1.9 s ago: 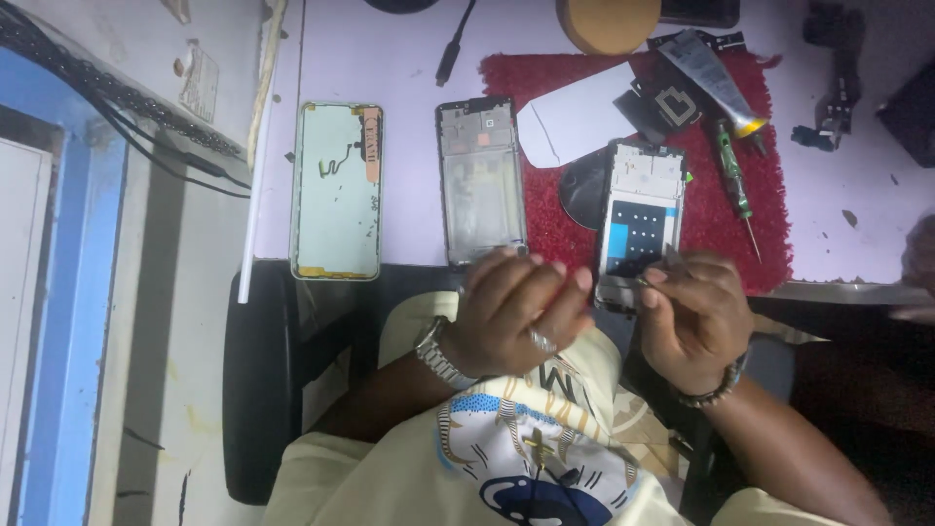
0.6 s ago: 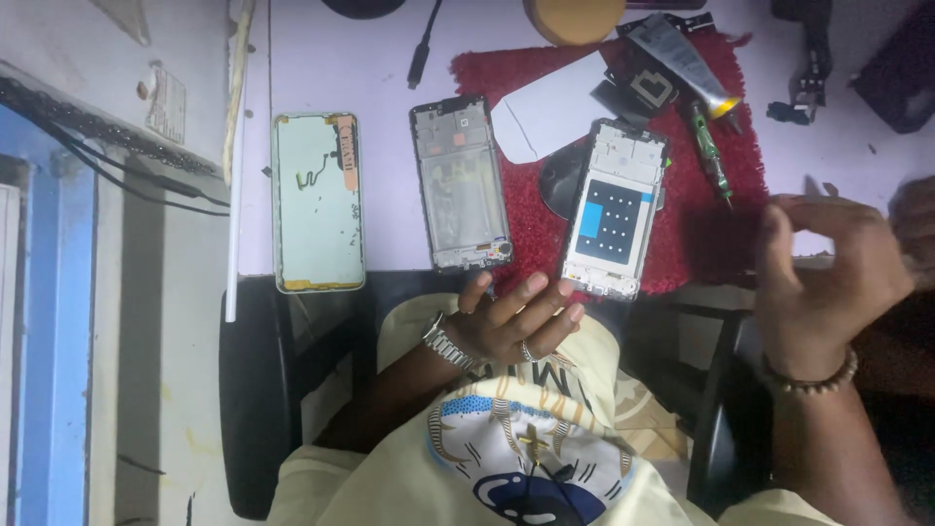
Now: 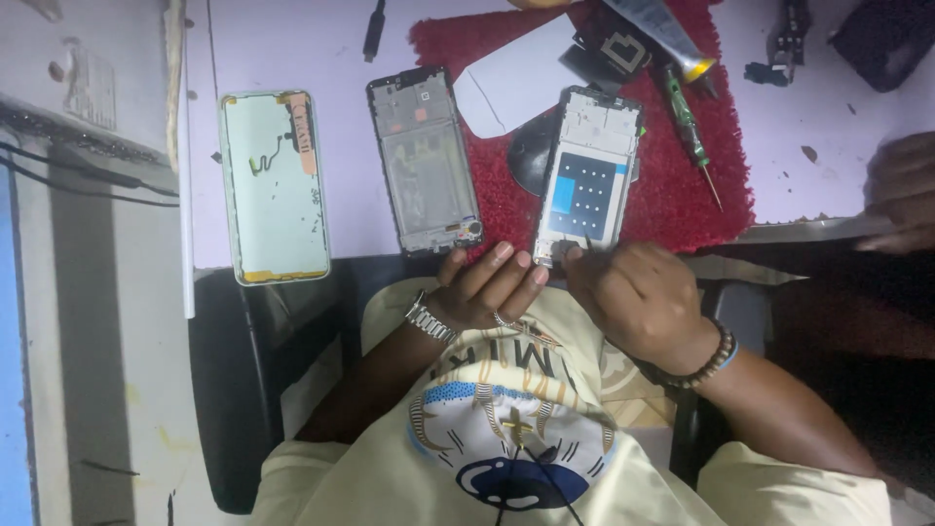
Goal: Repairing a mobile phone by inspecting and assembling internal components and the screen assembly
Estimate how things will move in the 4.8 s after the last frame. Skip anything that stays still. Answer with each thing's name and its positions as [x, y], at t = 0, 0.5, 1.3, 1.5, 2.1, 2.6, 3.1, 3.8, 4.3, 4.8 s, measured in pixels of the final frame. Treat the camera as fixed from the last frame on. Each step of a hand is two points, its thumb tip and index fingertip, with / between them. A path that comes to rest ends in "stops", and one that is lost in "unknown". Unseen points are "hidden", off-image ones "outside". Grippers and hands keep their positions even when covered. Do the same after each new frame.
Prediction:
gray phone frame with black edges: [424, 161] [424, 161] [424, 161] [424, 161] [424, 161] [424, 161] [424, 161] [424, 161] [406, 178] [401, 202]
thin metal blade: [589, 243] [564, 246] [583, 253] [576, 255] [601, 255] [623, 255] [617, 261] [688, 236] hidden hidden
left hand: [537, 274]/[545, 274] [533, 270]/[537, 273] [532, 277]/[540, 274] [534, 276]/[539, 273] [542, 263]/[542, 260] [542, 255]/[541, 255] [538, 258]/[538, 257] [535, 265]/[534, 269] [437, 257]/[429, 251] [481, 299]/[476, 296]
right hand: [573, 261]/[587, 280] [551, 266]/[569, 283] [568, 283]/[568, 270] [561, 282]/[560, 271] [561, 286]/[564, 280] [599, 274]/[601, 270] [587, 267]/[592, 263] [662, 275]/[649, 251] [474, 332]/[460, 299] [518, 276]/[522, 217]

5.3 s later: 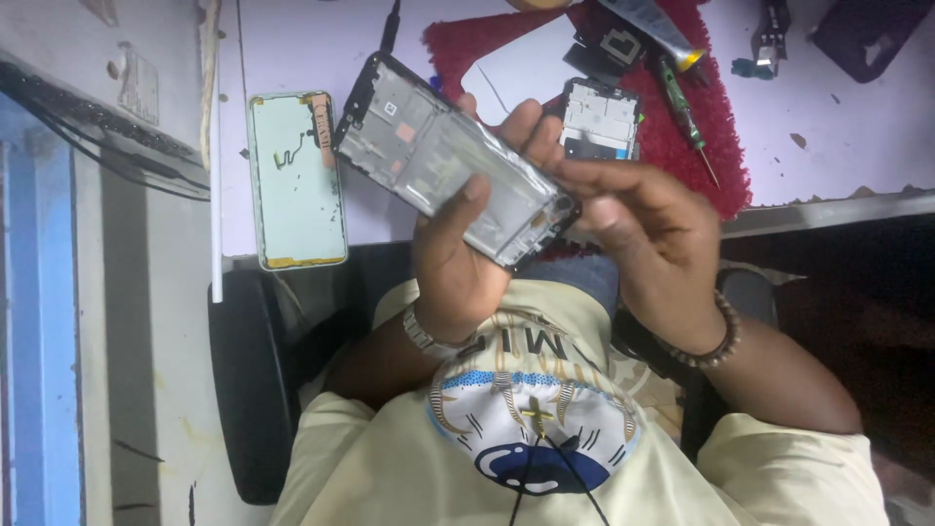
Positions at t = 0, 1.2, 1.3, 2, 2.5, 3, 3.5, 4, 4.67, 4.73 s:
gray phone frame with black edges: [454, 161] [444, 189] [441, 185] [451, 155] [447, 159] [445, 161] [413, 176] [407, 174] stops
thin metal blade: hidden hidden hidden hidden [594, 139] [625, 178] [651, 210] [643, 219] [651, 213] [653, 213]
left hand: [481, 186]/[472, 107] [486, 196]/[455, 126] [482, 192]/[448, 124] [477, 162]/[447, 100] [477, 165]/[456, 111] [482, 180]/[459, 118] [459, 189]/[415, 135] [451, 186]/[409, 135] stops
right hand: [598, 206]/[574, 179] [596, 190]/[595, 200] [596, 189]/[596, 199] [597, 179]/[595, 187] [586, 199]/[577, 195] [598, 195]/[623, 200] [611, 251]/[621, 235] [616, 261]/[621, 238] [605, 258]/[621, 236] [603, 259]/[623, 237]

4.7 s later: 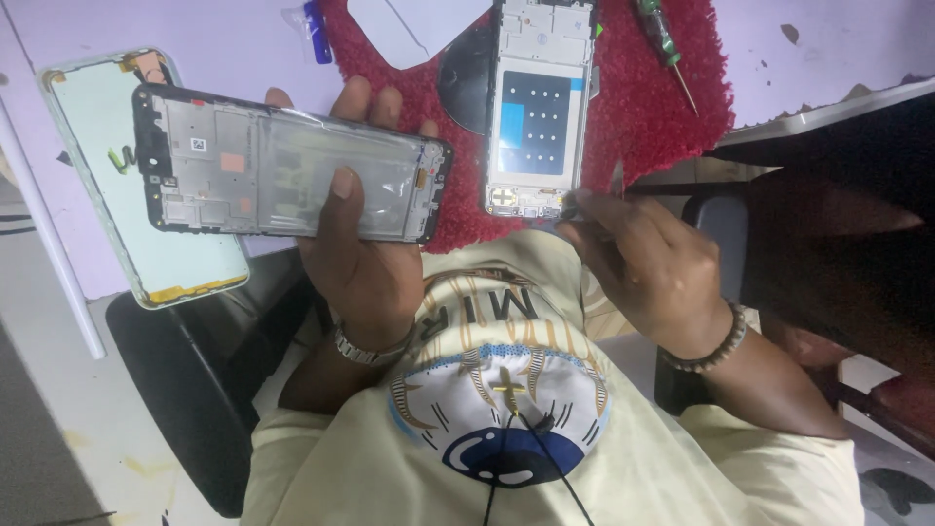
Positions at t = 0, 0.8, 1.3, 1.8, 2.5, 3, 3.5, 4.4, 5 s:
gray phone frame with black edges: [291, 165] [286, 175] [243, 188] [221, 213] [446, 277] outside outside outside outside
white phone frame with black and blue sticker: [539, 110] [539, 110] [539, 110] [539, 110] [539, 110] [546, 109] [547, 116] [519, 82] [452, 23]
thin metal blade: [617, 178] hidden hidden hidden outside stops
left hand: [345, 180]/[279, 105] [326, 171]/[293, 87] [302, 187]/[298, 81] [214, 197]/[379, 118] [346, 239]/[524, 140] [548, 224]/[591, 212] [550, 225]/[565, 222] [555, 229]/[552, 229] [474, 117]/[442, 26]

